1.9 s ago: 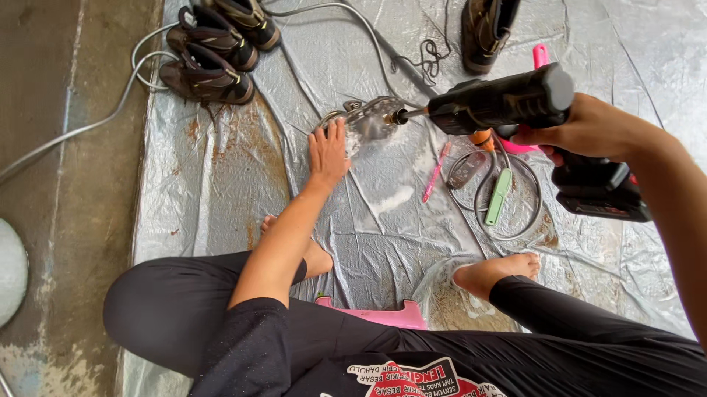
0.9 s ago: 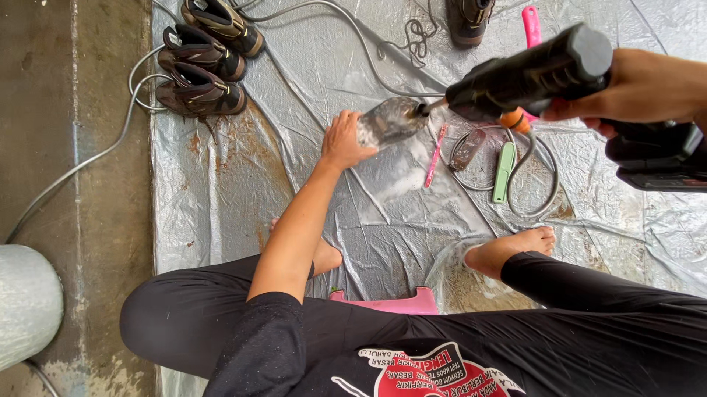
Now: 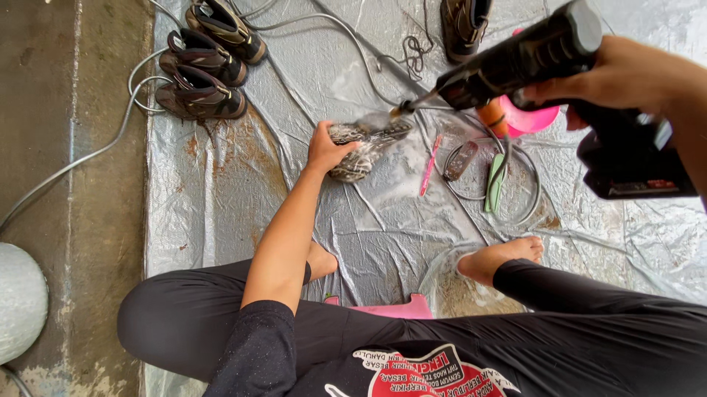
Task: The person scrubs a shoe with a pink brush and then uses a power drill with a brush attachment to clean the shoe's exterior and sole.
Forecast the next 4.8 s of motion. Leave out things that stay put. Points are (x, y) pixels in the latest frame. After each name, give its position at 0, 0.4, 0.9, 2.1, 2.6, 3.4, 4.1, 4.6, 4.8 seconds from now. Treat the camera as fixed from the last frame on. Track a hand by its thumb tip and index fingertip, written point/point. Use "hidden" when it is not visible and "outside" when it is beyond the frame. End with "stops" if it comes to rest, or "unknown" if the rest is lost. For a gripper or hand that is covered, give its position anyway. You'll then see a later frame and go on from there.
brown hiking boot: (365, 148) (368, 154) (368, 156) (352, 139) (361, 139) (339, 131) (348, 127) (347, 122) (344, 117)
black cordless pressure washer gun: (536, 64) (517, 69) (520, 77) (502, 75) (504, 78) (499, 84) (499, 92) (499, 108) (496, 102)
left hand: (359, 144)/(334, 126) (346, 138)/(324, 144) (360, 194)/(342, 141) (324, 146)/(325, 156) (360, 175)/(337, 151) (334, 146)/(325, 154) (347, 160)/(323, 143) (344, 153)/(319, 125) (340, 140)/(316, 113)
right hand: (534, 100)/(540, 95) (517, 101)/(519, 88) (505, 114)/(533, 119) (498, 107)/(516, 95) (497, 107)/(514, 108) (495, 110)/(508, 100) (498, 121)/(514, 114) (503, 138)/(522, 135) (500, 131)/(514, 117)

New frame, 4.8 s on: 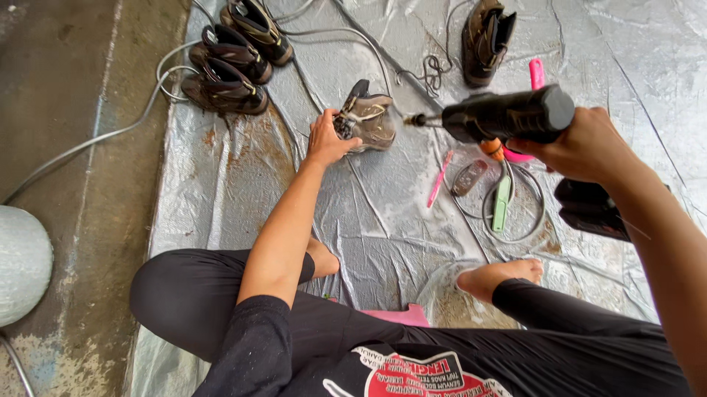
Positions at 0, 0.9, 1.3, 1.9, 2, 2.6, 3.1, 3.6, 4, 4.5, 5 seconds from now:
brown hiking boot: (366, 120) (386, 133) (385, 140) (389, 106) (392, 129) (372, 153) (373, 155) (367, 154) (365, 152) (364, 138) (378, 125)
black cordless pressure washer gun: (517, 117) (555, 132) (561, 130) (583, 118) (580, 125) (518, 154) (526, 151) (517, 149) (515, 139) (522, 131) (523, 125)
left hand: (359, 142)/(339, 114) (396, 117)/(383, 98) (401, 130)/(390, 109) (393, 124)/(376, 96) (388, 153)/(382, 117) (354, 173)/(334, 183) (355, 168)/(350, 187) (354, 161)/(333, 167) (339, 154)/(341, 174) (343, 141)/(355, 157) (365, 134)/(354, 152)
right hand: (519, 144)/(533, 133) (562, 162)/(581, 141) (565, 162)/(589, 143) (598, 149)/(612, 171) (593, 158)/(582, 145) (524, 183)/(538, 164) (534, 178)/(572, 169) (530, 176)/(552, 160) (521, 166)/(538, 148) (530, 159)/(559, 156) (533, 158)/(564, 154)

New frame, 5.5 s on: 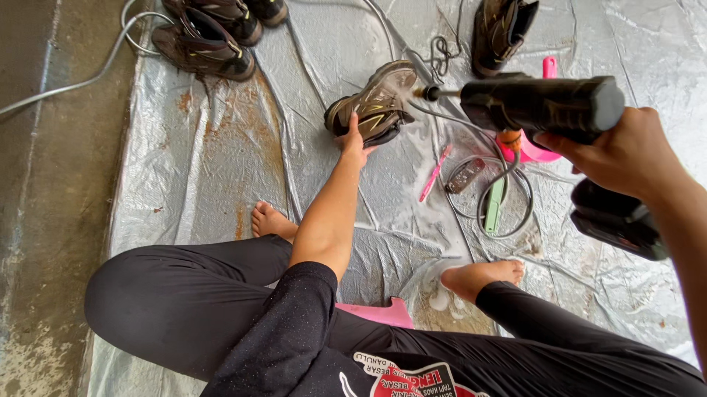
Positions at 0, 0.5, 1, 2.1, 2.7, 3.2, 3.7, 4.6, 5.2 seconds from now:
brown hiking boot: (373, 105) (375, 98) (361, 117) (364, 115) (378, 117) (386, 118) (383, 117) (379, 108) (379, 113)
black cordless pressure washer gun: (549, 108) (535, 113) (531, 85) (525, 91) (528, 92) (530, 75) (539, 75) (558, 97) (552, 124)
left hand: (352, 111)/(340, 135) (363, 108)/(354, 125) (351, 127)/(326, 129) (355, 119)/(317, 114) (378, 133)/(346, 108) (390, 137)/(356, 114) (386, 138)/(355, 113) (360, 139)/(347, 98) (364, 154)/(347, 114)
right hand: (546, 138)/(567, 134) (542, 147)/(563, 135) (528, 113)/(552, 99) (521, 116)/(547, 123) (529, 122)/(539, 111) (529, 106)/(545, 102) (535, 106)/(552, 105) (553, 130)/(568, 121) (554, 155)/(582, 184)

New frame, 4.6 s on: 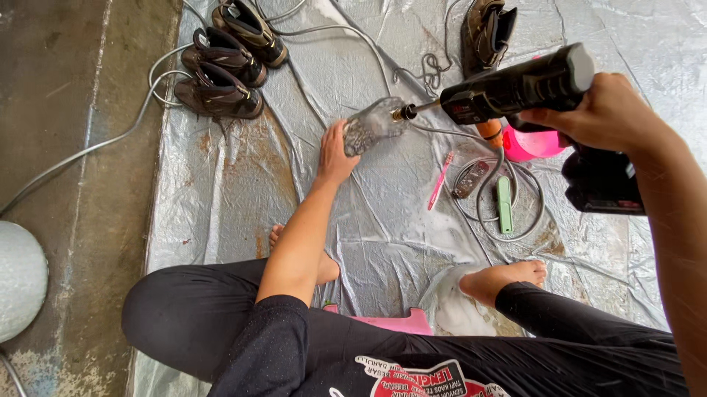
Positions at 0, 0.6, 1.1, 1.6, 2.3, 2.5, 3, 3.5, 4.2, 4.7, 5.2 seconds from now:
brown hiking boot: (373, 125) (374, 129) (371, 144) (372, 138) (375, 139) (375, 139) (374, 138) (376, 145) stops
black cordless pressure washer gun: (528, 89) (527, 115) (531, 106) (534, 114) (498, 124) (478, 127) (431, 123) (424, 135) (410, 133) (419, 144) (426, 142)
left hand: (359, 155)/(343, 119) (365, 168)/(345, 133) (357, 179)/(344, 143) (366, 170)/(347, 138) (374, 174)/(351, 144) (375, 173)/(351, 145) (381, 170)/(355, 145) (396, 170)/(360, 155) (402, 171)/(365, 149) stops
right hand: (528, 120)/(544, 109) (534, 143)/(567, 167) (534, 131)/(551, 138) (538, 146)/(555, 151) (501, 155)/(522, 144) (486, 154)/(494, 140) (433, 151)/(460, 141) (432, 165)/(458, 151) (429, 156)/(443, 141) (436, 164)/(460, 157) (442, 164)/(465, 156)

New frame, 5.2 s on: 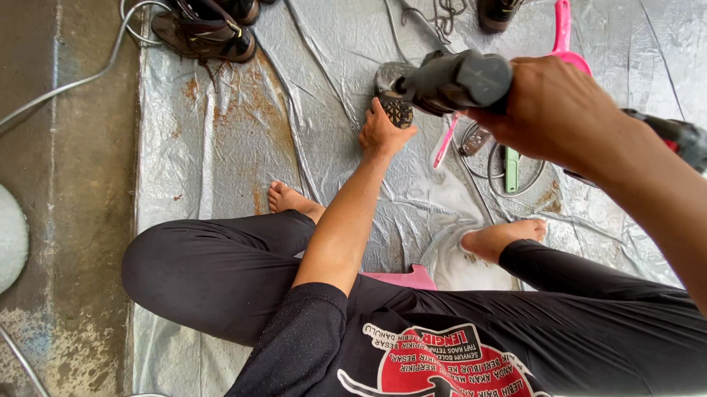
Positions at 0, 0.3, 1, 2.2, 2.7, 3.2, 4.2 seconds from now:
black cordless pressure washer gun: (462, 83) (475, 80) (466, 67) (474, 116) (471, 95) (457, 71) (488, 100)
right hand: (478, 109)/(504, 100) (490, 111)/(520, 94) (477, 92)/(513, 77) (506, 140)/(521, 123) (498, 126)/(529, 107) (477, 97)/(502, 81) (527, 124)/(537, 101)

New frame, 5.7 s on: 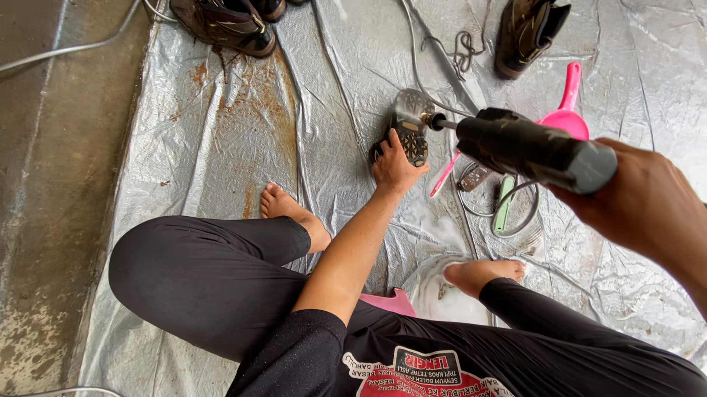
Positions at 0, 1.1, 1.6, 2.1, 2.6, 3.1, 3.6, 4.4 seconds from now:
brown hiking boot: (409, 127) (407, 108) (405, 101) (406, 103) (408, 104) (407, 103) (410, 118) (382, 117)
black cordless pressure washer gun: (534, 151) (564, 160) (572, 198) (550, 187) (534, 165) (547, 179) (550, 165) (494, 142)
left hand: (430, 164)/(391, 130) (419, 134)/(383, 108) (417, 133)/(386, 98) (418, 133)/(385, 101) (423, 132)/(388, 104) (417, 133)/(387, 103) (392, 113)/(393, 129) (373, 130)/(360, 156)
right hand: (558, 188)/(580, 171) (579, 197)/(610, 184) (593, 233)/(612, 227) (577, 222)/(589, 212) (559, 202)/(581, 189) (573, 217)/(595, 215) (565, 206)/(594, 196) (526, 179)/(540, 166)

